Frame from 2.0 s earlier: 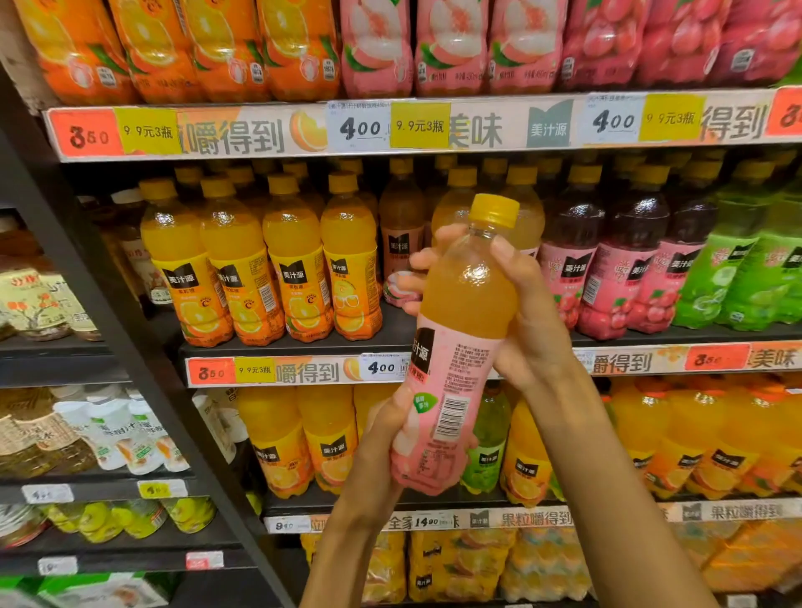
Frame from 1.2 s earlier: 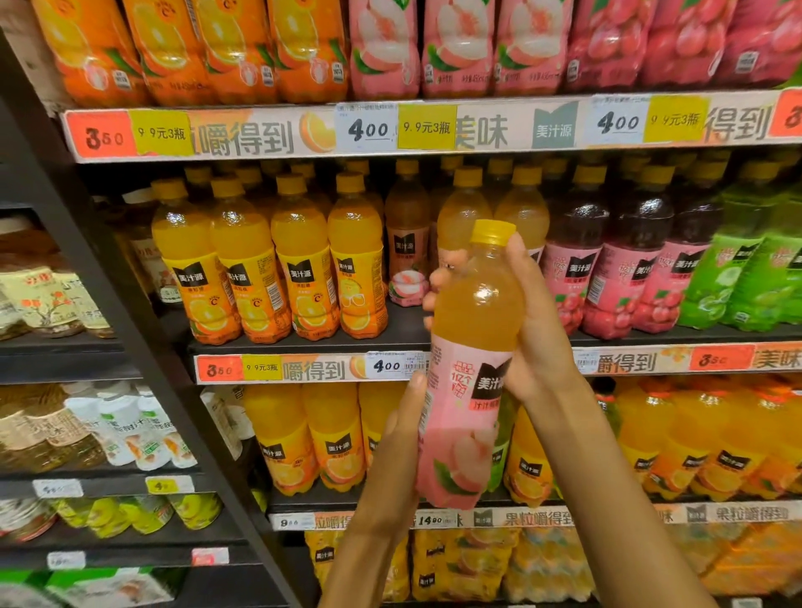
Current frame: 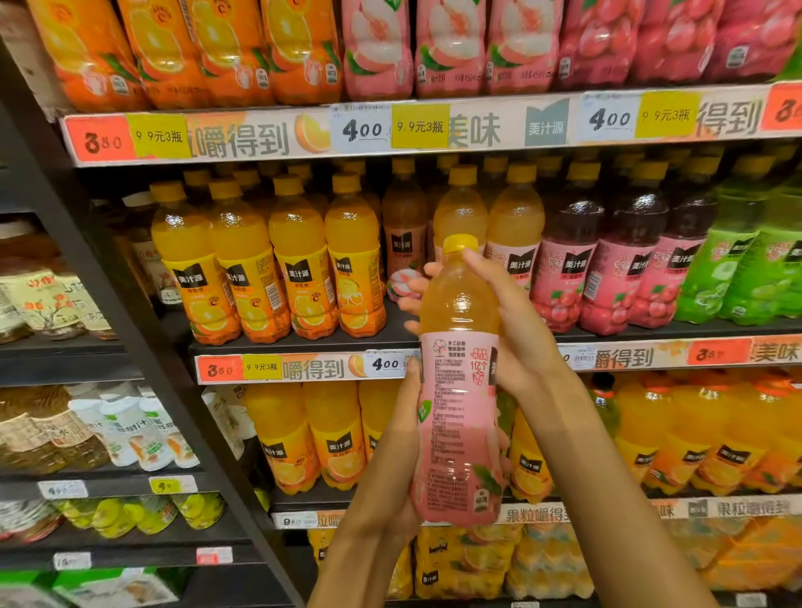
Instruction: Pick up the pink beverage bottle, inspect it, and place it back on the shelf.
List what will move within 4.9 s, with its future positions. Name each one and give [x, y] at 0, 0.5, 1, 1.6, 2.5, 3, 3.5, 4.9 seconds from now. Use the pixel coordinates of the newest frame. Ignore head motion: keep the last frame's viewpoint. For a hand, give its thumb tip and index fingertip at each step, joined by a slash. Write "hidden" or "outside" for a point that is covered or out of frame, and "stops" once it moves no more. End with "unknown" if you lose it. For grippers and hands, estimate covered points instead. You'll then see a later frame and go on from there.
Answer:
pink-label peach drink bottle: [459, 380] [447, 373] [460, 381] [452, 365] [456, 324] [441, 299] [418, 268] [406, 246]
left hand: [429, 357]/[502, 399] [425, 369]/[477, 392] [442, 363]/[507, 381] [439, 366]/[496, 384] [449, 371]/[446, 330] [435, 350]/[415, 311] [436, 336]/[400, 289] [422, 301]/[379, 270]
right hand: [456, 256]/[417, 271] [436, 258]/[428, 282] [452, 263]/[422, 283] [436, 257]/[407, 282] [478, 262]/[436, 241] [424, 290]/[426, 236] [406, 243]/[419, 199] [439, 214]/[480, 209]

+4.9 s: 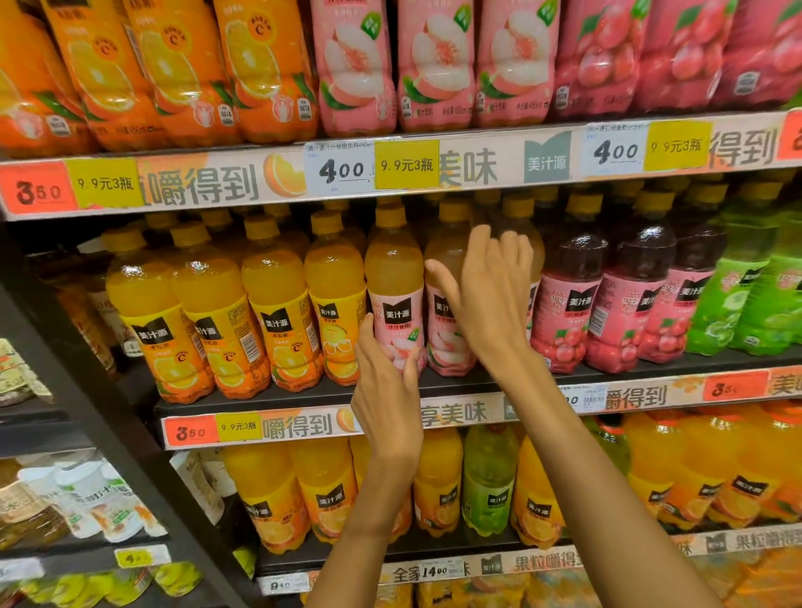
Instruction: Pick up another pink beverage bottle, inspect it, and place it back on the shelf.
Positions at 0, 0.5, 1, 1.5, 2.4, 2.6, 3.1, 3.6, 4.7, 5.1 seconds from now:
pink-label peach drink bottle: [447, 288] [459, 311] [491, 397] [474, 417] [492, 458] [496, 462] [501, 473] [484, 460] [475, 437] [492, 422]
left hand: [416, 346]/[367, 314] [468, 386]/[425, 333] [526, 497]/[509, 434] [459, 441]/[498, 442] [460, 453]/[527, 492] [466, 453]/[524, 472] [509, 484]/[546, 452] [496, 482]/[540, 456] [496, 468]/[456, 399] [516, 528]/[475, 423]
right hand: [431, 254]/[475, 245] [432, 295]/[460, 250] [500, 289]/[452, 300] [486, 291]/[451, 315] [494, 312]/[456, 332] [489, 320]/[472, 342] [474, 346]/[452, 368] [456, 338]/[442, 348] [457, 495]/[439, 426] [523, 386]/[466, 326]

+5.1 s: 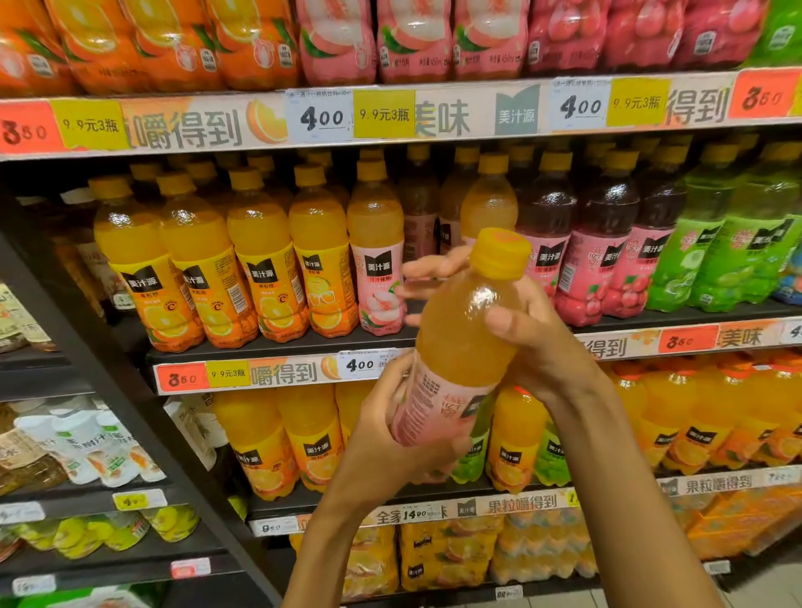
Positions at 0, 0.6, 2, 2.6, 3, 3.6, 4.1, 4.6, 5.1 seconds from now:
pink-label peach drink bottle: [456, 349] [447, 348] [450, 364] [452, 378] [451, 391] [450, 343] [451, 314] [447, 273] [437, 258]
left hand: [475, 441]/[445, 357] [402, 364]/[459, 376] [411, 355]/[485, 385] [450, 405]/[473, 398] [451, 402]/[477, 415] [482, 421]/[452, 351] [468, 365]/[423, 292] [453, 325]/[413, 280] [443, 317]/[406, 290]
right hand: [474, 297]/[432, 256] [450, 257]/[418, 242] [449, 241]/[416, 256] [446, 260]/[423, 285] [436, 285]/[411, 317] [444, 301]/[426, 262] [427, 299]/[428, 259] [433, 229]/[443, 205] [420, 251]/[456, 194]

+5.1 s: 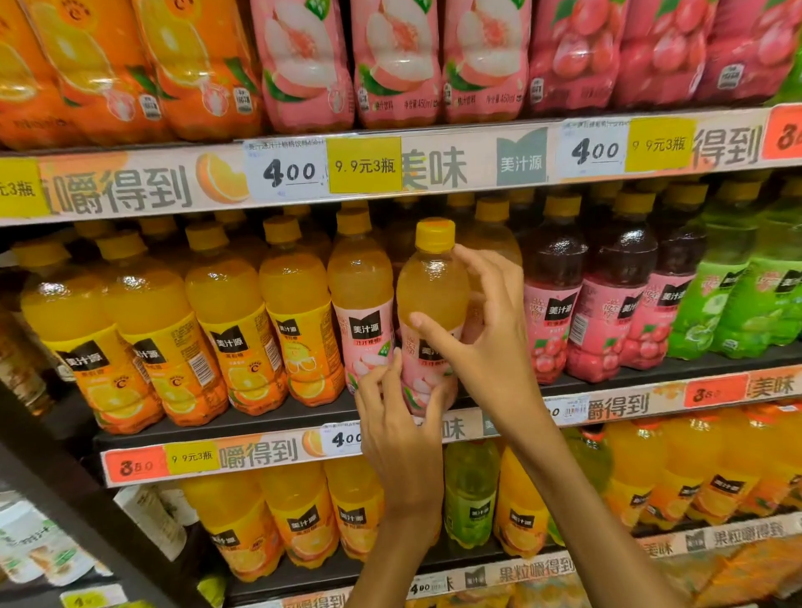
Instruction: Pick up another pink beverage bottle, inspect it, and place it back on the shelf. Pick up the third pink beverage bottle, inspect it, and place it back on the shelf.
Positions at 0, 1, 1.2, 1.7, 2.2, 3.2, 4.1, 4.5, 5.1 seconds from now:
pink-label peach drink bottle: [432, 320] [430, 300] stops
pink-label peach drink bottle: [493, 241] [493, 241] [493, 241] [499, 327] [510, 417] [674, 479] [794, 468] [778, 476] [755, 490]
left hand: [441, 382]/[398, 351] [452, 378]/[398, 330] [459, 376]/[419, 336] [508, 399]/[455, 333] [521, 480]/[510, 424] [590, 457]/[627, 478] [714, 446]/[723, 447] unknown
right hand: [413, 314]/[451, 248] [435, 283]/[468, 239] [466, 261]/[514, 246] [458, 325]/[491, 261] [519, 307]/[494, 283] [643, 299]/[577, 321] [643, 302]/[640, 332] unknown

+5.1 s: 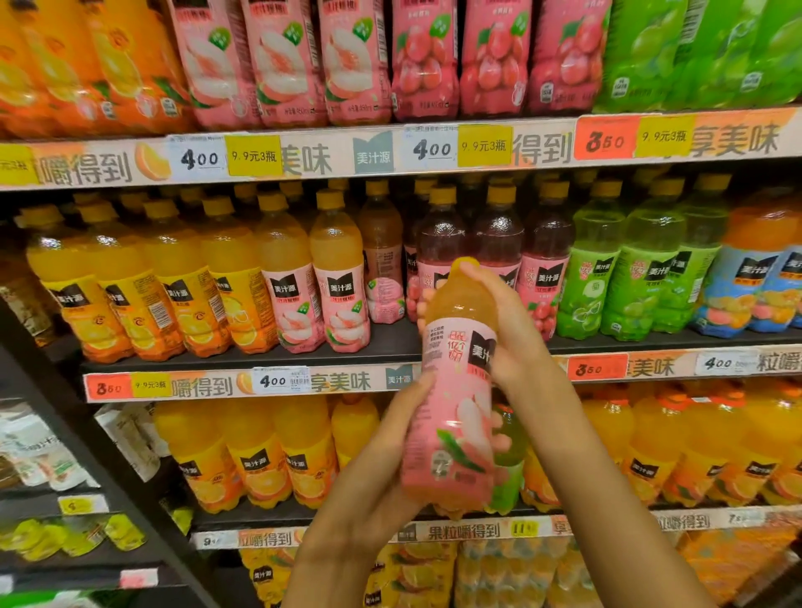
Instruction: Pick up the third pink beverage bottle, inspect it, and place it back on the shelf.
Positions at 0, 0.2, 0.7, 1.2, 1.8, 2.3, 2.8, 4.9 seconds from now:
pink-label peach drink bottle: [456, 385] [447, 376] [441, 334] [448, 337] [445, 352] [438, 343] [442, 351] [423, 369]
left hand: [441, 378]/[496, 406] [446, 382]/[474, 397] [441, 390]/[442, 354] [437, 390]/[432, 344] [410, 359]/[469, 373] [404, 346]/[458, 363] [412, 351]/[462, 375] [419, 358]/[454, 368]
right hand: [449, 264]/[431, 290] [442, 251]/[424, 274] [432, 281]/[419, 245] [452, 319]/[420, 260] [460, 242]/[419, 251] [451, 236]/[417, 250] [436, 244]/[416, 265] [407, 268]/[387, 292]

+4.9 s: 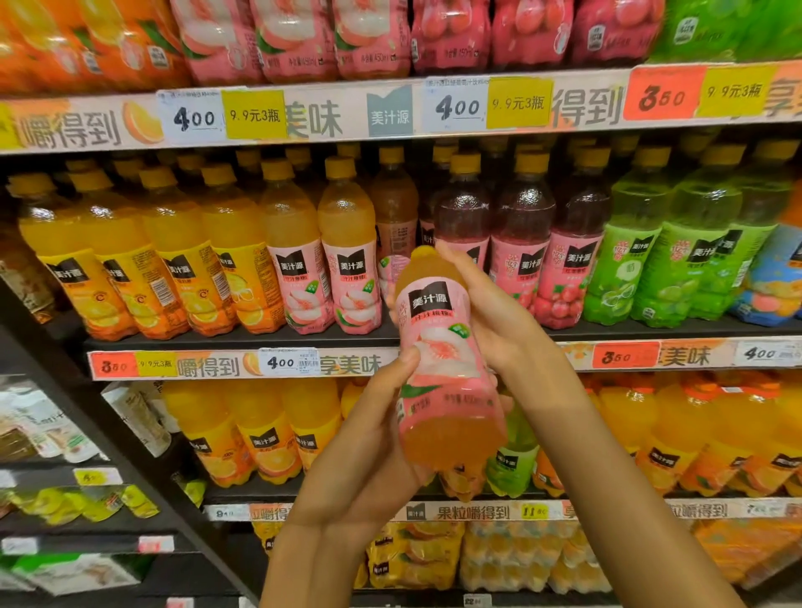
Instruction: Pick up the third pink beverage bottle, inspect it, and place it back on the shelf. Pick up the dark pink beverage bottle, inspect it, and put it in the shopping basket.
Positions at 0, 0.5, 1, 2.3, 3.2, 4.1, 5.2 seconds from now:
pink-label peach drink bottle: [442, 357] [441, 336] [454, 322] [452, 342] [435, 270] [409, 260] [403, 243]
left hand: [441, 348]/[477, 358] [464, 388]/[468, 350] [457, 403]/[436, 318] [413, 359]/[461, 373] [436, 331]/[413, 296] [418, 325]/[389, 296] [428, 309]/[382, 289]
right hand: [425, 245]/[403, 272] [440, 232]/[410, 255] [492, 291]/[444, 230] [450, 252]/[427, 239] [419, 225]/[436, 194] [385, 252]/[430, 198] [431, 208]/[455, 183]

